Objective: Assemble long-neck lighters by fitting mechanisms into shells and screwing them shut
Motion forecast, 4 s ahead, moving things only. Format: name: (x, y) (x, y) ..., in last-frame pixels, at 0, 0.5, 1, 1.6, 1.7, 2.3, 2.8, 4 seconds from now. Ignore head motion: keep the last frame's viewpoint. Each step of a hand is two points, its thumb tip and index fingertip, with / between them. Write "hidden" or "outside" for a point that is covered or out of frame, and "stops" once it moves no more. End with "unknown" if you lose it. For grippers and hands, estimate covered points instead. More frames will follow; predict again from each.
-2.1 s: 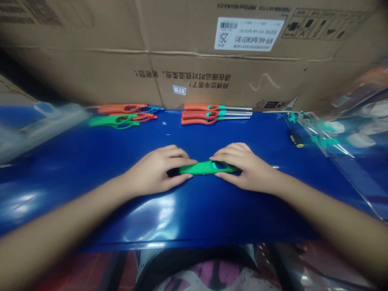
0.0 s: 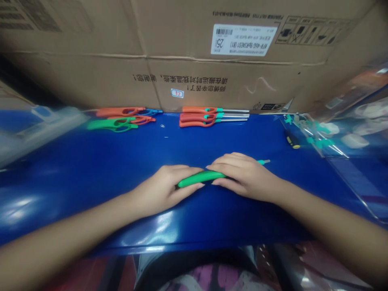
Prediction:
green long-neck lighter: (208, 175) (208, 176) (207, 170) (201, 161) (199, 156) (202, 161) (202, 164) (209, 158)
left hand: (202, 188)/(212, 174) (199, 186)/(212, 174) (195, 178)/(204, 169) (187, 170)/(194, 164) (182, 164)/(189, 158) (184, 166)/(191, 160) (190, 174)/(194, 168) (189, 167)/(190, 153)
right hand: (215, 183)/(208, 172) (214, 182)/(207, 172) (217, 177)/(212, 168) (223, 167)/(220, 151) (227, 161)/(226, 147) (227, 159)/(221, 156) (222, 167)/(217, 161) (226, 157)/(229, 154)

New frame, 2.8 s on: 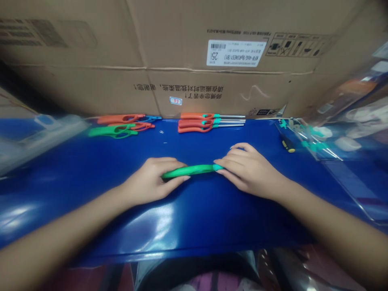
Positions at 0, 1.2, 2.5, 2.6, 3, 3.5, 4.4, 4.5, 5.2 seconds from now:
green long-neck lighter: (200, 169) (207, 163) (205, 166) (205, 168) (199, 171) (213, 174) stops
black and yellow screwdriver: (287, 145) (287, 145) (258, 115) (221, 134) (185, 142) (217, 122) (213, 126) stops
left hand: (188, 179)/(192, 173) (187, 172)/(189, 158) (183, 175)/(189, 165) (183, 177)/(190, 166) (181, 182)/(190, 173) (194, 187)/(199, 173) (191, 175)/(192, 176) stops
right hand: (219, 172)/(214, 165) (224, 161)/(226, 159) (260, 115)/(254, 114) (225, 134)/(221, 132) (187, 144)/(187, 140) (227, 99)/(223, 113) (231, 92)/(219, 119) (231, 92)/(220, 120) (228, 96)/(218, 120)

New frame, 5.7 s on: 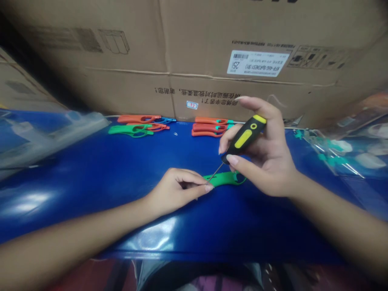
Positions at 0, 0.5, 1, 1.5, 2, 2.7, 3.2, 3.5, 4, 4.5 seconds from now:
black and yellow screwdriver: (241, 140) (231, 146) (227, 147) (223, 151) (225, 147) (223, 150) (228, 154) (221, 152) (231, 158) (224, 154)
left hand: (213, 189)/(213, 191) (214, 197)/(215, 191) (210, 194)/(216, 175) (210, 192)/(218, 178) stops
right hand: (227, 161)/(237, 105) (222, 169)/(226, 127) (219, 167)/(222, 129) (217, 171)/(215, 135) (213, 167)/(220, 128) (225, 159)/(209, 130) (220, 155)/(209, 134) (222, 151)/(208, 135) (228, 158)/(217, 136) (234, 152)/(211, 133)

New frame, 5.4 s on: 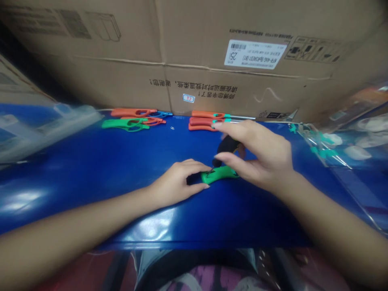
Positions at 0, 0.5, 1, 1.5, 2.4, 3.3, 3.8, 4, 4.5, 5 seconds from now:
right hand: (221, 152)/(211, 130) (229, 146)/(210, 130) (219, 155)/(211, 139) (236, 142)/(210, 125) (220, 159)/(213, 144) (231, 146)/(210, 124) (223, 155)/(209, 136) (228, 155)/(211, 141) (224, 154)/(205, 138) (222, 153)/(211, 140)

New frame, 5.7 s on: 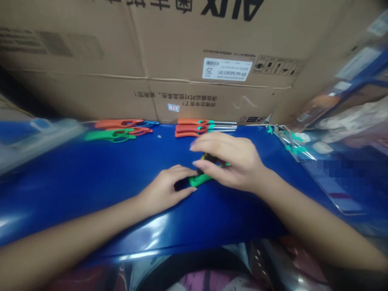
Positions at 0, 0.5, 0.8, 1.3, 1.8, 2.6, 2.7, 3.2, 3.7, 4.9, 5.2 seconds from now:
green long-neck lighter: (207, 176) (221, 172) (221, 173) (221, 173) (217, 176) (222, 173) stops
black and yellow screwdriver: (206, 160) (217, 149) (217, 151) (217, 152) (221, 157) (220, 154) (221, 150) (222, 151) (220, 152) (216, 154) (218, 155)
left hand: (195, 188)/(201, 176) (209, 183)/(215, 174) stops
right hand: (200, 162)/(190, 152) (218, 148)/(198, 134) (218, 149)/(201, 136) (220, 146)/(202, 137) (210, 162)/(208, 152) (218, 155)/(211, 146) (219, 155)/(208, 139) (229, 146)/(208, 136) (221, 152)/(204, 131) (224, 153)/(202, 142) (215, 158)/(208, 148)

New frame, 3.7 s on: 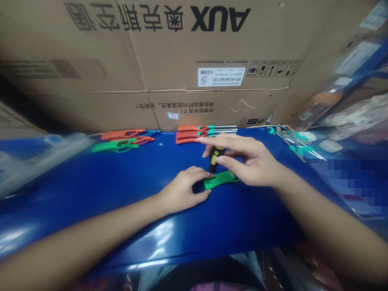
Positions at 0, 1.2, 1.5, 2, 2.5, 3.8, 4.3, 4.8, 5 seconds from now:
green long-neck lighter: (222, 178) (221, 179) (222, 178) (222, 178) (222, 178) (221, 180) (217, 177) (210, 172) (208, 158)
black and yellow screwdriver: (215, 158) (210, 160) (213, 161) (212, 156) (208, 158) (213, 165) (245, 124) (265, 139) (265, 142)
left hand: (210, 191)/(217, 179) (210, 191)/(216, 179) (209, 191)/(215, 179) (209, 191)/(216, 178) (209, 190)/(217, 179) (210, 189)/(214, 183) (197, 186)/(206, 177) (195, 176)/(198, 170) (193, 158)/(196, 157)
right hand: (217, 158)/(198, 139) (219, 159)/(195, 150) (210, 164)/(202, 154) (218, 154)/(199, 144) (215, 154)/(193, 146) (214, 167)/(196, 162) (244, 116)/(248, 117) (267, 147)/(262, 143) (269, 151)/(263, 146)

